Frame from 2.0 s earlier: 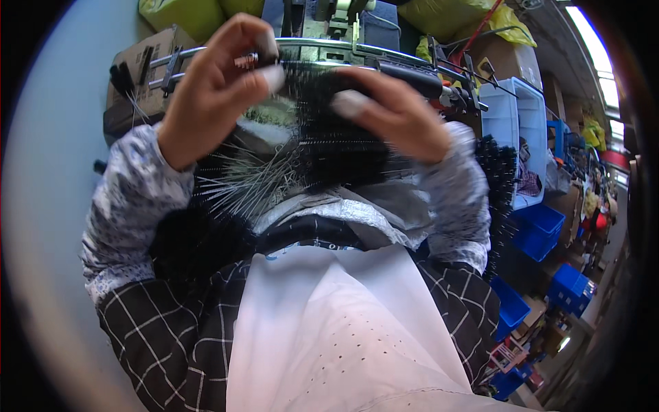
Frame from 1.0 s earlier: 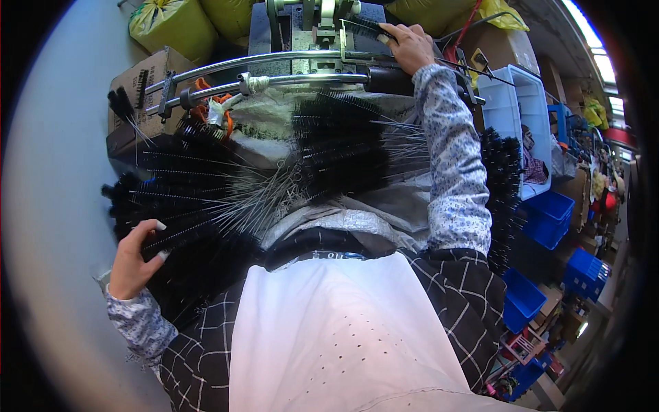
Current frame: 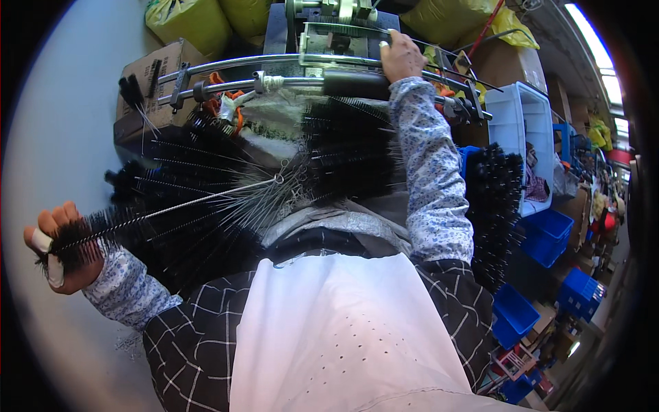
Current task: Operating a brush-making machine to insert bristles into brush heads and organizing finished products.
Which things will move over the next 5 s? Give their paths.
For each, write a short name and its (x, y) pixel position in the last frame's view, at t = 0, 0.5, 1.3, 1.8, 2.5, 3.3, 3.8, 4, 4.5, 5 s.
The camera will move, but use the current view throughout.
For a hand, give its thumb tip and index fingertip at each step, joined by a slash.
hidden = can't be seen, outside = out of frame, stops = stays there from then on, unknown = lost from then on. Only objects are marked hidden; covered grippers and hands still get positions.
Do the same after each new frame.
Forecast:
sliding machine carriage with black grip: (357, 83) (345, 83) (410, 93) (410, 93) (410, 93) (403, 89) (313, 81) (326, 83) (415, 91) (403, 89)
black bristle wire brush: (383, 33) (370, 31) (373, 119) (378, 114) (378, 114) hidden hidden hidden hidden hidden
black bristle wire brush: (149, 215) (167, 208) (288, 138) (427, 59) (422, 53) (426, 42) (348, 25) (358, 26) (437, 46) (354, 123)
black bristle wire brush: hidden hidden hidden (204, 200) (196, 202) (139, 212) (152, 210) (152, 201) (169, 175) (309, 104)
left hand: (54, 255)/(51, 251) (55, 248)/(56, 229) (169, 144)/(172, 106) (168, 227)/(154, 184) (141, 218)/(133, 201) (48, 255)/(44, 231) (57, 248)/(45, 213) (56, 258)/(41, 203) (44, 225)/(37, 178) (215, 111)/(220, 79)
right hand: (388, 44)/(393, 37) (374, 44)/(381, 32) (461, 87)/(449, 70) (401, 58)/(401, 41) (406, 49)/(401, 36) (424, 53)/(431, 41) (347, 38)/(356, 32) (361, 42)/(368, 30) (439, 45)/(442, 39) (392, 113)/(380, 79)

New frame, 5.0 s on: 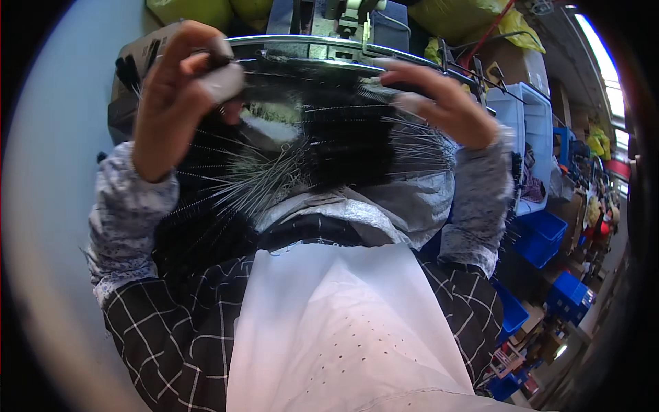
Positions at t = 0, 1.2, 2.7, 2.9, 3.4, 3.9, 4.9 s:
sliding machine carriage with black grip: (412, 78) (412, 78) (325, 65) (323, 64) (385, 75) (428, 86) (419, 83)
black bristle wire brush: (324, 82) (439, 53) (363, 11) (362, 11) (412, 28) (454, 43) (396, 112)
black bristle wire brush: hidden (133, 178) (136, 166) (141, 162) (132, 176) (203, 130) (447, 57)
left hand: (224, 80)/(232, 47) (51, 193)/(50, 173) (40, 193)/(32, 157) (40, 190)/(32, 138) (39, 193)/(32, 158) (62, 84)/(73, 52) (374, 153)/(370, 106)
right hand: (406, 102)/(396, 67) (424, 48)/(424, 34) (370, 26)/(373, 19) (366, 27)/(370, 20) (412, 40)/(419, 28) (463, 44)/(468, 37) (435, 54)/(433, 40)

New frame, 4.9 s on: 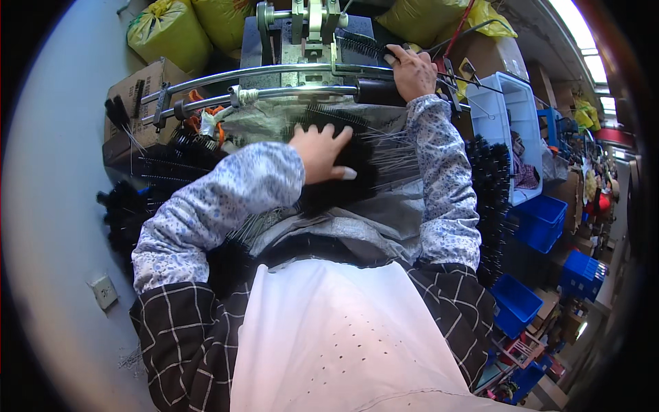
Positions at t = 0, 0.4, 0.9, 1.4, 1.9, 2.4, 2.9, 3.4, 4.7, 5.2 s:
sliding machine carriage with black grip: (384, 93) (384, 93) (384, 93) (378, 91) (291, 91) (379, 91) (387, 92) stops
black bristle wire brush: (407, 60) (404, 55) (403, 44) (398, 44) (324, 33) (400, 42) (426, 52) hidden hidden hidden
black bristle wire brush: hidden hidden hidden (171, 222) (147, 207) (136, 200) (237, 195) (347, 114) (403, 43) (406, 45)
black bristle wire brush: hidden hidden hidden hidden hidden hidden hidden hidden (166, 192) (135, 190)
left hand: (349, 168)/(339, 124) (338, 195)/(344, 148) (171, 264)/(162, 228) (116, 250)/(107, 233) (57, 235)/(52, 241) (37, 238)/(36, 221) (119, 207)/(123, 170) (209, 182)/(204, 136) (89, 243)/(84, 215) (52, 228)/(49, 221)
right hand: (395, 60)/(391, 47) (391, 55)/(387, 43) (390, 46)/(384, 30) (398, 53)/(405, 42) (325, 44)/(332, 39) (398, 53)/(403, 40) (441, 65)/(437, 58) (325, 112)/(319, 88) (380, 41)/(367, 27) (403, 54)/(410, 42)

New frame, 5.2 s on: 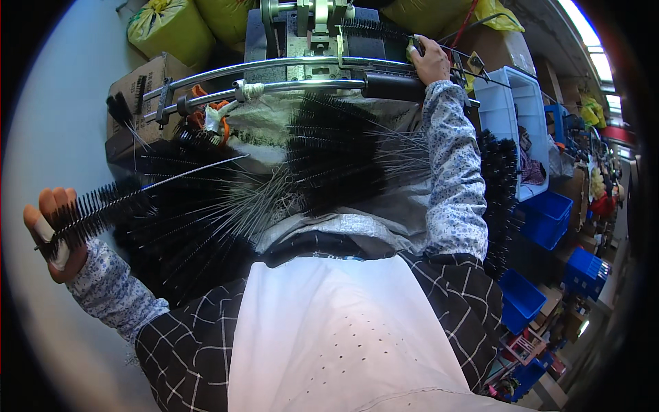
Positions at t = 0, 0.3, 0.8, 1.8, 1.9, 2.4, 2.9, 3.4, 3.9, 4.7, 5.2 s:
sliding machine carriage with black grip: (394, 87) (356, 84) (300, 85) (392, 86) (392, 86) (392, 86) (392, 86) (396, 87) (299, 83) (404, 85) (394, 87)
black bristle wire brush: (414, 38) (380, 30) (331, 25) (357, 121) (357, 121) (360, 120) (360, 120) hidden hidden hidden hidden
black bristle wire brush: (139, 190) (139, 194) (149, 187) (281, 102) (320, 96) (407, 49) (407, 35) (414, 39) (327, 25) (422, 36) hidden
black bristle wire brush: hidden hidden hidden hidden hidden hidden hidden (169, 204) (153, 238) (212, 162) (339, 106)
left hand: (55, 232)/(52, 225) (44, 238)/(50, 235) (56, 223)/(52, 222) (165, 99)/(181, 61) (210, 95)/(221, 63) (173, 253)/(162, 227) (172, 256)/(165, 225) (107, 243)/(101, 213) (55, 244)/(54, 228) (72, 174)/(85, 134) (256, 98)/(269, 77)
right hand: (411, 47)/(418, 35) (381, 41)/(386, 33) (333, 40)/(340, 31) (435, 88)/(423, 68) (399, 100)/(387, 71) (391, 47)/(385, 32) (384, 37)/(375, 22) (411, 48)/(419, 36) (337, 37)/(339, 32) (429, 37)/(432, 30) (350, 121)/(339, 85)

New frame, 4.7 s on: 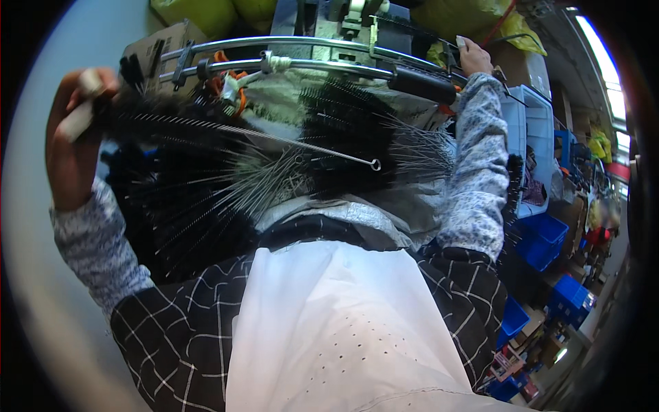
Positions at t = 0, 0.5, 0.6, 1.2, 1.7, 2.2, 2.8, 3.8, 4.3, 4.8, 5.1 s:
sliding machine carriage with black grip: (423, 84) (421, 83) (421, 83) (421, 83) (421, 83) (421, 84) (321, 65) (424, 82) stops
black bristle wire brush: (227, 129) (367, 91) (372, 108) (434, 51) (434, 40) (440, 41) (354, 13) (463, 65) (393, 104) hidden hidden
black bristle wire brush: hidden hidden hidden (222, 157) (154, 147) (138, 140) (163, 130) (293, 109) (442, 58) (431, 52) (434, 37)
black bristle wire brush: hidden hidden hidden hidden hidden hidden hidden hidden hidden (218, 143) (194, 139)
left hand: (75, 120)/(97, 78) (292, 64)/(307, 47) (288, 74)/(299, 47) (171, 168)/(173, 145) (68, 170)/(61, 142) (23, 166)/(35, 152) (31, 150)/(43, 110) (148, 55)/(190, 19) (199, 114)/(205, 73) (167, 140)/(168, 119) (123, 150)/(132, 121)
right hand: (455, 42)/(459, 37) (377, 107)/(369, 71) (340, 118)/(335, 81) (413, 42)/(409, 29) (412, 36)/(403, 21) (437, 52)/(447, 38) (361, 28)/(363, 22) (479, 78)/(472, 70) (411, 55)/(408, 40) (414, 44)/(410, 29) (415, 35)/(406, 19)

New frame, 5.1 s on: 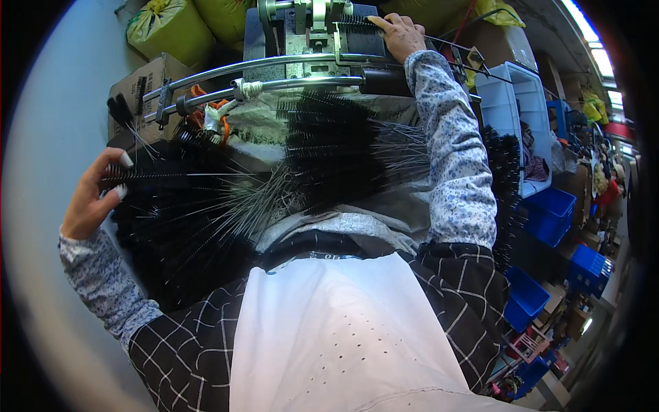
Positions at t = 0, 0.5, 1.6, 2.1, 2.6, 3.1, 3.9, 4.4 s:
black bristle wire brush: (406, 31) (405, 33) (402, 31) (429, 42) (363, 111) hidden hidden hidden
black bristle wire brush: (185, 174) (139, 184) (147, 177) (238, 147) (391, 52) (405, 43) (403, 45) (403, 32)
black bristle wire brush: hidden hidden hidden hidden hidden (195, 205) (140, 203) (146, 193)
left hand: (123, 193)/(127, 165) (58, 199)/(53, 184) (40, 199)/(47, 188) (125, 121)/(147, 77) (176, 184)/(166, 138) (141, 242)/(137, 215) (67, 252)/(59, 236) (67, 254)/(57, 227)
right hand: (385, 33)/(374, 18) (405, 42)/(411, 30) (398, 43)/(405, 29) (453, 59)/(445, 50) (366, 61)/(357, 42) (377, 41)/(367, 30) (378, 42)/(371, 31) (377, 34)/(369, 17)

